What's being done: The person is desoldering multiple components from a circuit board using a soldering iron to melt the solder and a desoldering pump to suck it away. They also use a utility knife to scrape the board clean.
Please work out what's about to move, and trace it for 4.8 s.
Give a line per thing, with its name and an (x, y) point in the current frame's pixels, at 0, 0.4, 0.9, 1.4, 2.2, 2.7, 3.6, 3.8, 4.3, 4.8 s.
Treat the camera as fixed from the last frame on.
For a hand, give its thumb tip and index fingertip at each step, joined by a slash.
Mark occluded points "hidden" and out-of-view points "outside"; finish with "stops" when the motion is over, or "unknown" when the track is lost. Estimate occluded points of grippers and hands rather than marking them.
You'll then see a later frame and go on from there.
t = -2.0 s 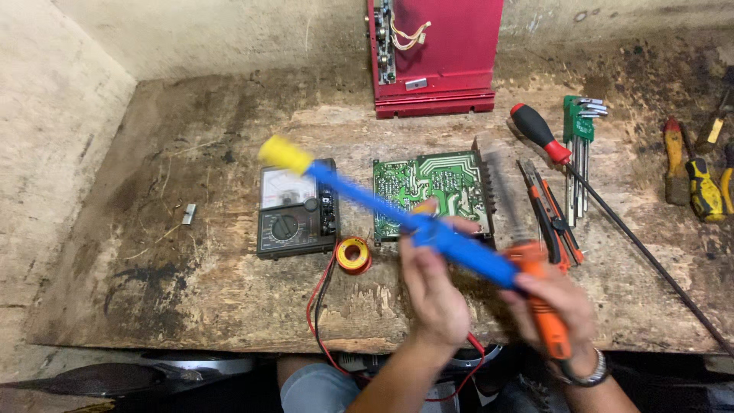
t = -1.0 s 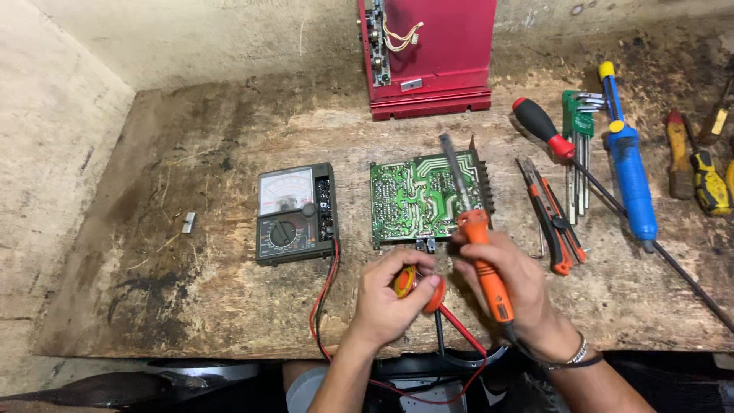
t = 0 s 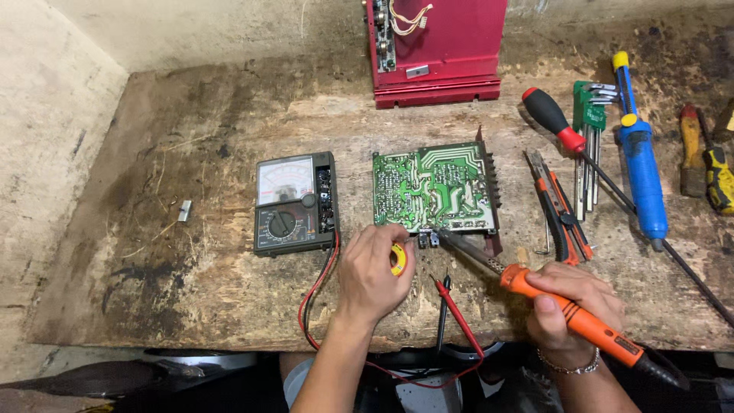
orange soldering iron: (530, 285) (527, 285) (527, 284) (529, 285) (484, 318) (461, 326) (502, 320) (503, 324) (500, 324) (509, 326)
yellow and orange solder spool: (396, 259) (394, 258) (397, 257) (392, 255) (387, 255) (384, 255) stops
right hand: (545, 293)/(536, 278) (541, 293)/(532, 277) (540, 295)/(533, 277) (542, 296)/(534, 278) (472, 328)/(474, 313) (449, 352)/(445, 324) (500, 332)/(496, 313) (501, 337)/(497, 317) (498, 336)/(493, 320) (509, 337)/(505, 322)

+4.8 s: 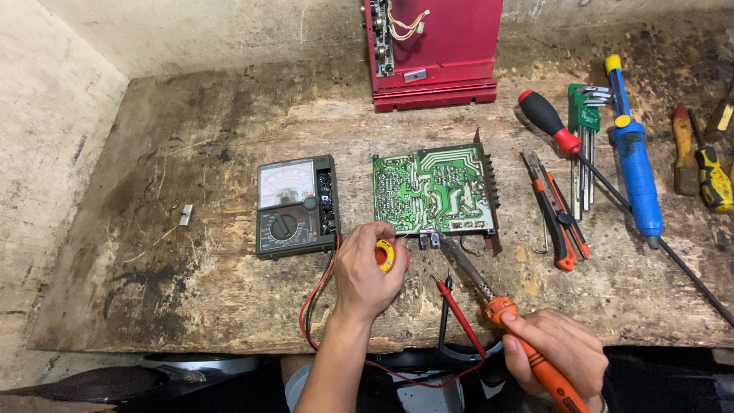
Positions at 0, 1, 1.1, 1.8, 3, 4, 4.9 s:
orange soldering iron: (510, 322) (508, 321) (509, 320) (524, 312) (543, 268) (546, 186) (553, 195)
yellow and orange solder spool: (383, 255) (381, 272) (365, 272) stops
left hand: (401, 239)/(391, 234) (410, 268)/(384, 246) (430, 285)/(425, 273) (441, 261)/(417, 241) (428, 240)/(432, 256) (427, 242)/(432, 255) (429, 240)/(433, 250)
right hand: (510, 334)/(506, 319) (505, 333)/(505, 317) (507, 332)/(507, 313) (522, 323)/(524, 305) (555, 271)/(546, 259) (554, 169)/(541, 178) (566, 178)/(549, 182)

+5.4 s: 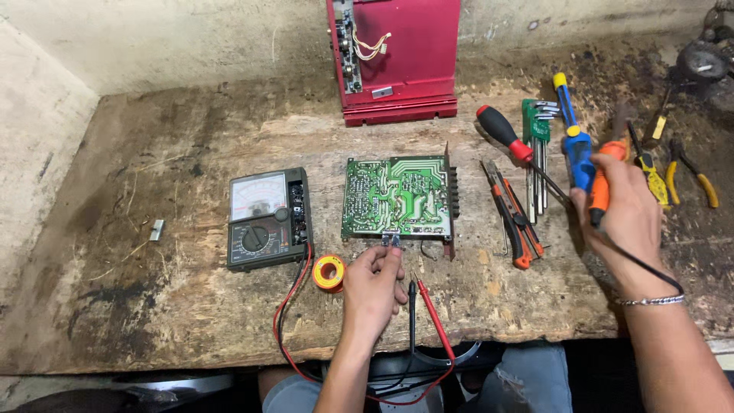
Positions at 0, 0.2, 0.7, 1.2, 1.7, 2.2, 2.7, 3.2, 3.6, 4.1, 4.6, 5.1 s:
orange soldering iron: (609, 164) (639, 159) (524, 229) (529, 182) (546, 220) (464, 305) (463, 305) (463, 306) (479, 307) (519, 255) (641, 205) (501, 247)
blue and yellow desoldering pump: (578, 153) (595, 141) (363, 259) (439, 333) (421, 313) (292, 150) (311, 161) (324, 169) (313, 176) (405, 216) (577, 151) (576, 151)
left hand: (398, 253)/(401, 256) (400, 264)/(387, 252) (420, 269)/(405, 262) (421, 352)/(430, 307) (427, 336)/(416, 287) (284, 137)/(299, 140) (300, 159)/(306, 139) (332, 174)/(325, 144) (317, 191)/(320, 158) (365, 255)/(369, 229) (396, 256)/(385, 244) (393, 249)/(396, 255)
right hand: (578, 193)/(595, 157) (599, 195)/(619, 155) (513, 295)/(517, 238) (571, 219)/(528, 189) (578, 258)/(546, 224) (478, 335)/(472, 296) (476, 333)/(468, 295) (473, 339)/(467, 298) (491, 339)/(485, 299) (501, 283)/(513, 261) (603, 216)/(627, 197) (523, 247)/(507, 234)

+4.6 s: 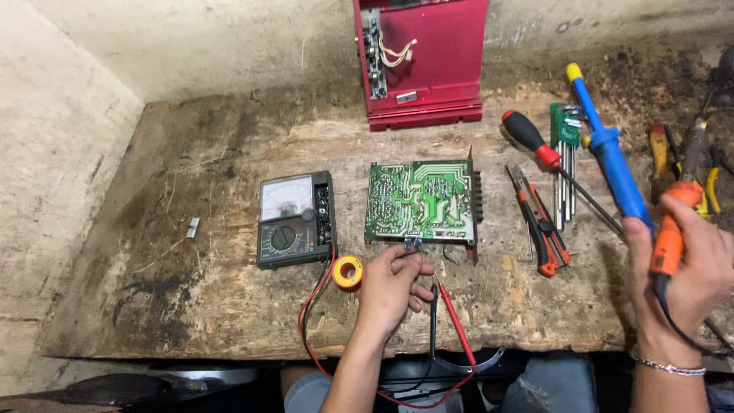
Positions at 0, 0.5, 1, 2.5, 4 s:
orange soldering iron: (679, 209) (527, 248) (526, 252) (528, 244) (531, 255)
left hand: (419, 255)/(409, 243) (416, 247)/(419, 254) (420, 245)/(424, 260) (422, 246)/(423, 264) (400, 268)/(401, 257)
right hand: (637, 220)/(663, 201) (550, 249)/(533, 236) (548, 253)/(529, 242) (550, 245)/(531, 234) (556, 255)/(535, 243)

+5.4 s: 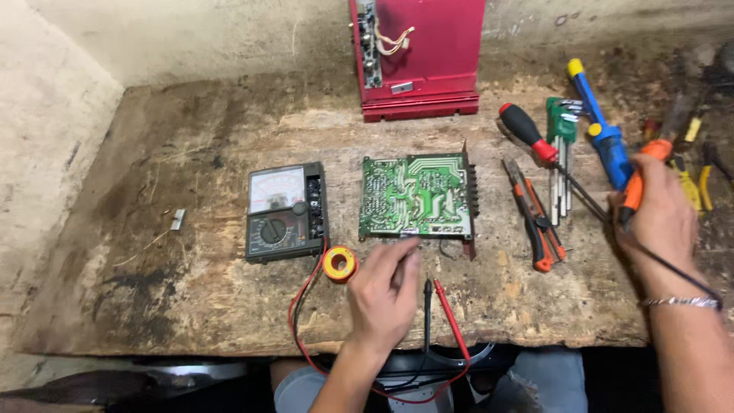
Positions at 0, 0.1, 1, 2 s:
orange soldering iron: (650, 164) (653, 155) (490, 297) (511, 289)
blue and yellow desoldering pump: (610, 149) (614, 143) (494, 403) (306, 151)
left hand: (415, 258)/(416, 244) (425, 241)/(428, 226) (491, 369)/(485, 364) (290, 157)/(309, 120)
right hand: (623, 195)/(631, 159) (633, 191)/(635, 151) (537, 361)/(497, 308) (526, 300)/(513, 280)

